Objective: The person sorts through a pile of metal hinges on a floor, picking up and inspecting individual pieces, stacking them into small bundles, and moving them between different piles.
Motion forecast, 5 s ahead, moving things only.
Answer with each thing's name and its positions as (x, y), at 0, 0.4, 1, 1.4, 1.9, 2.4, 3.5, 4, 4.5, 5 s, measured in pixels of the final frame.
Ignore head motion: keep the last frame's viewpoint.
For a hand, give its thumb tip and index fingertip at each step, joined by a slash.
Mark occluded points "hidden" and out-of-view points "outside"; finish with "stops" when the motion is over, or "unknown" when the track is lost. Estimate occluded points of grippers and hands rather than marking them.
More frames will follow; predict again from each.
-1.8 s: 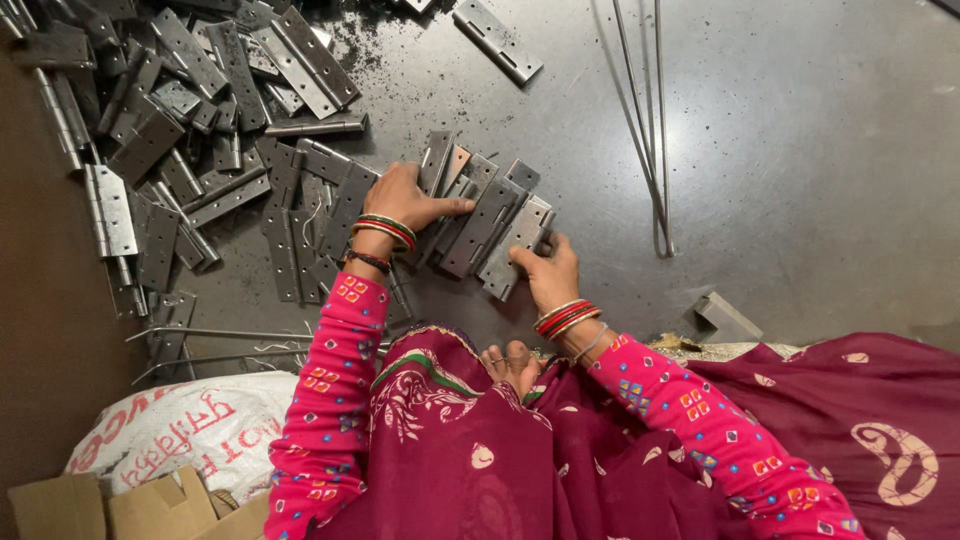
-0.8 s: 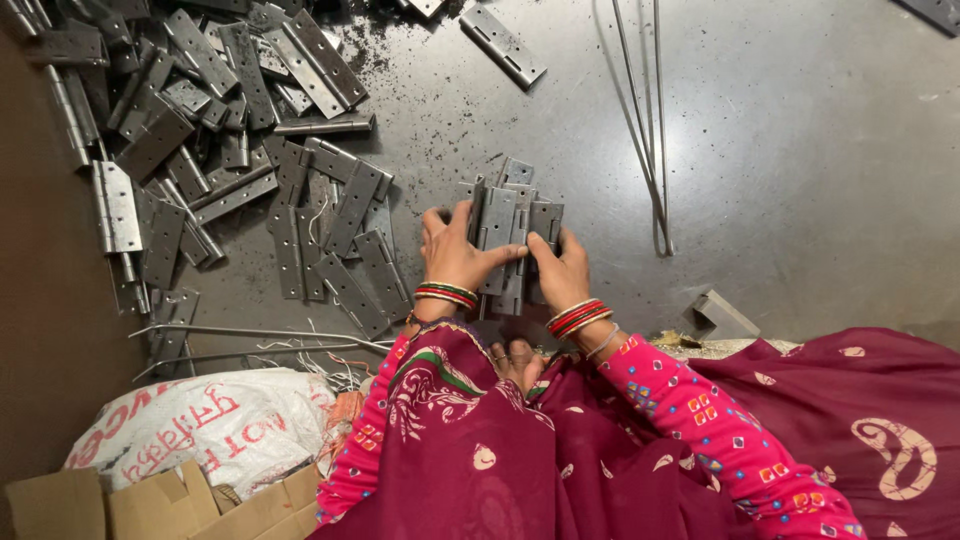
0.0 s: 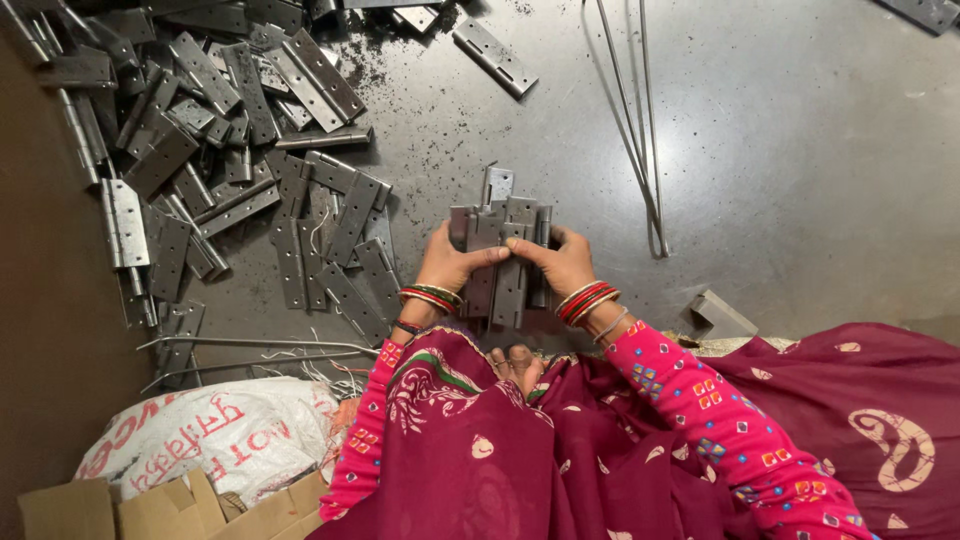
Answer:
bundle of steel hinges: (499, 255) (500, 268) (497, 263) (492, 264) (503, 241) (508, 248) (539, 220) (530, 200) (568, 187) (576, 176)
left hand: (502, 253)/(476, 222) (506, 268)/(479, 233) (495, 279)/(486, 241) (489, 289)/(477, 243) (495, 290)/(458, 209) (500, 277)/(494, 220) (528, 254)/(526, 176) (524, 229)/(514, 189) (561, 216)/(548, 156) (565, 203)/(556, 164)
right hand: (516, 242)/(526, 235) (510, 252)/(516, 240) (509, 270)/(514, 237) (503, 282)/(506, 235) (509, 302)/(531, 199) (510, 289)/(515, 213) (528, 268)/(534, 181) (527, 239)/(539, 175) (558, 231)/(571, 159) (573, 219)/(588, 152)

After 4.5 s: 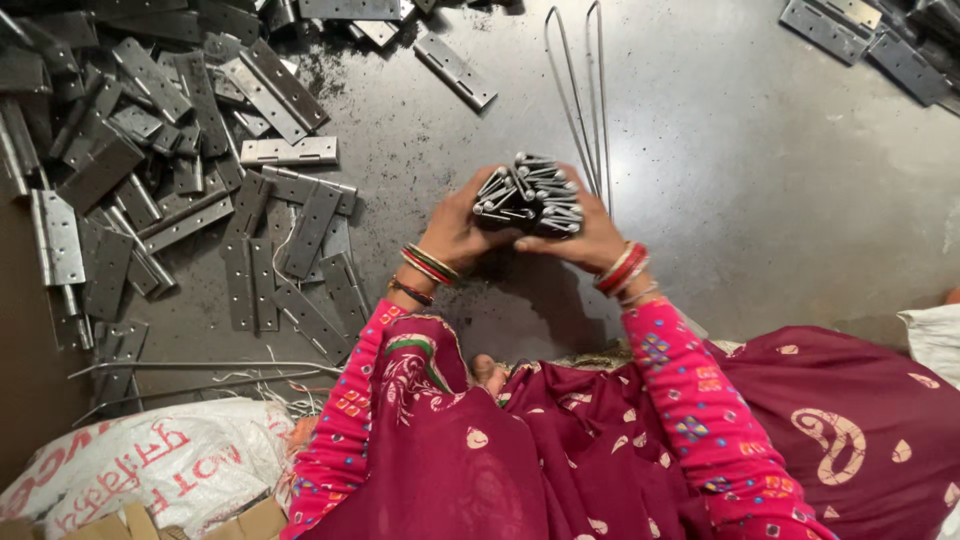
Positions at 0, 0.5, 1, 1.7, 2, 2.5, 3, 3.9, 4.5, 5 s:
bundle of steel hinges: (528, 199) (536, 188) (562, 188) (551, 178) (581, 166) (543, 179) (558, 166) (552, 239) outside outside
left hand: (522, 228)/(508, 170) (525, 215)/(515, 177) (548, 222)/(547, 154) (535, 219)/(530, 181) (554, 214)/(529, 149) (532, 216)/(520, 184) (546, 209)/(527, 162) (557, 250)/(521, 202) (813, 172)/(858, 93) (483, 271)/(474, 236)
right hand: (520, 242)/(530, 173) (534, 231)/(546, 166) (541, 240)/(565, 154) (536, 211)/(558, 153) (561, 227)/(586, 135) (545, 212)/(554, 172) (548, 213)/(574, 148) (579, 211)/(558, 207) outside (591, 173)/(599, 153)

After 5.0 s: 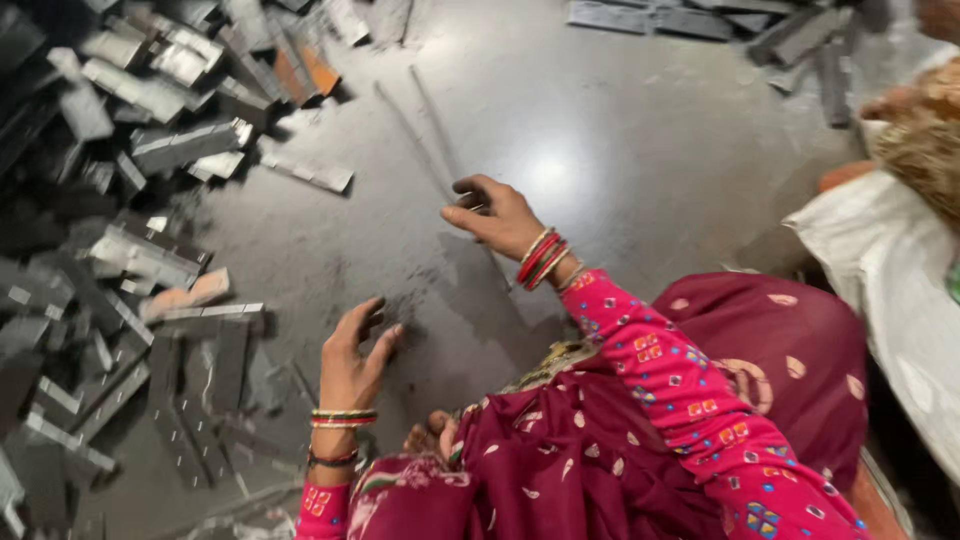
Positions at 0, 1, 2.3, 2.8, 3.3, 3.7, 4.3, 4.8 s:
fanned stack of steel hinges: hidden hidden (405, 304) (398, 318) (377, 341) (385, 330) (378, 337) (376, 325)
folded steel hinge: (261, 441) (261, 441) (261, 441) (269, 426) (345, 360) (354, 344) hidden hidden
wide dark steel hinge: (189, 431) (189, 431) (189, 431) (189, 431) (189, 431) (192, 412) (367, 346) hidden
folded grey steel hinge: (224, 356) (224, 356) (224, 356) (224, 356) (224, 356) (224, 356) (224, 356) (331, 336)
bunch of thin metal rods: (184, 532) (184, 532) (215, 514) (159, 535) stops
left hand: (398, 327)/(379, 299) (319, 365)/(298, 370) (163, 488)/(128, 513) (277, 414)/(255, 435) (278, 383)/(248, 378) (222, 410)/(190, 421) (303, 355)/(273, 348) (335, 334)/(315, 323)
right hand: (452, 205)/(458, 183) (380, 331)/(378, 317) (383, 306)/(388, 303) (373, 320)/(372, 323) (365, 356)/(362, 356) (372, 336)/(371, 341) (369, 331)/(363, 331) (372, 311)/(360, 326)

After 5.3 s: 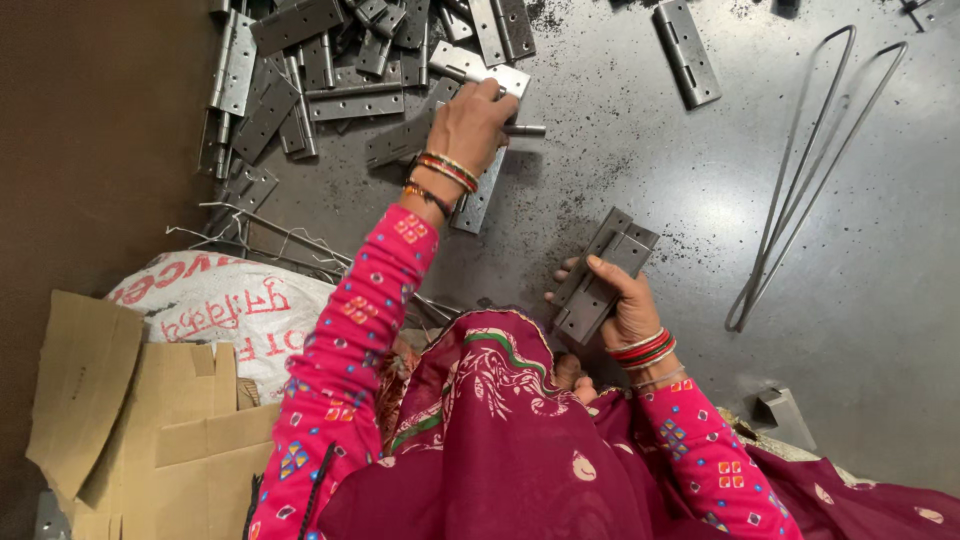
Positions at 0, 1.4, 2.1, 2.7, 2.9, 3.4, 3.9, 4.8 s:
fanned stack of steel hinges: (605, 276) (590, 272) (614, 266) (612, 265) (613, 266) (612, 265) (609, 267) (736, 255)
folded steel hinge: (507, 131) (577, 279) hidden hidden hidden hidden hidden hidden
folded dark steel hinge: (402, 139) (395, 170) (623, 285) (618, 281) (621, 280) (619, 281) (616, 278) hidden
wide silver steel hinge: (468, 187) (468, 187) (453, 144) (489, 192) (494, 179) (458, 139) (459, 138) hidden
folded grey steel hinge: hidden (432, 117) (432, 117) (432, 117) (432, 117) (432, 117) (462, 123) hidden
left hand: (506, 140)/(510, 116) (412, 175)/(360, 165) (470, 171)/(432, 136) (486, 190)/(473, 173) (498, 208)/(470, 176) (459, 165)/(441, 150) (474, 167)/(450, 144) (457, 101)/(466, 65)
right hand: (597, 261)/(584, 255) (596, 277)/(564, 266) (618, 273)/(591, 251) (612, 267)/(594, 247) (610, 267)/(591, 248) (612, 264)/(591, 246) (622, 263)/(607, 249) (778, 253)/(737, 207)

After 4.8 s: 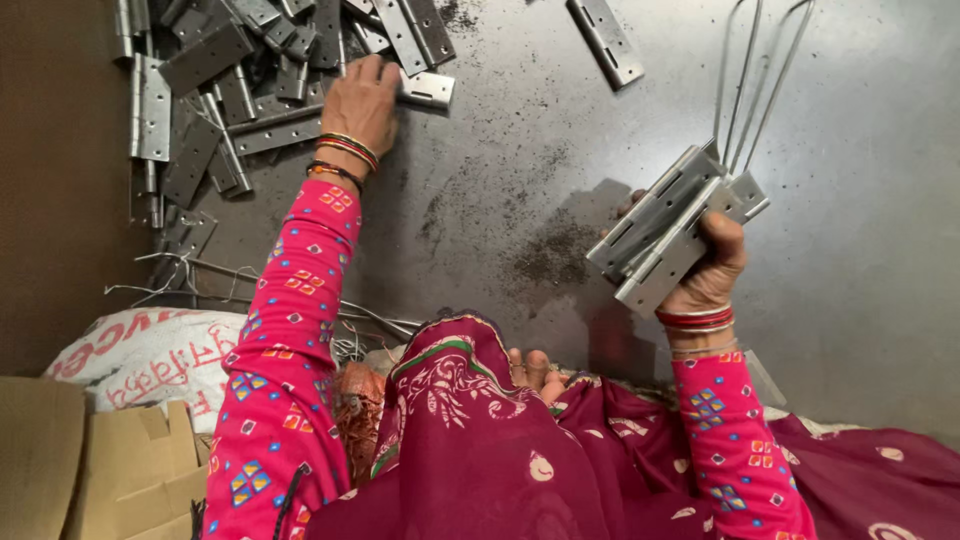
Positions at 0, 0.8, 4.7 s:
fanned stack of steel hinges: (675, 228) (776, 222) hidden
shiny folded steel hinge: (413, 87) (654, 268) hidden
left hand: (387, 111)/(389, 74) (644, 271)/(631, 259) (550, 220)/(539, 204)
right hand: (712, 221)/(670, 180) (839, 215)/(799, 171) (554, 234)/(566, 195)

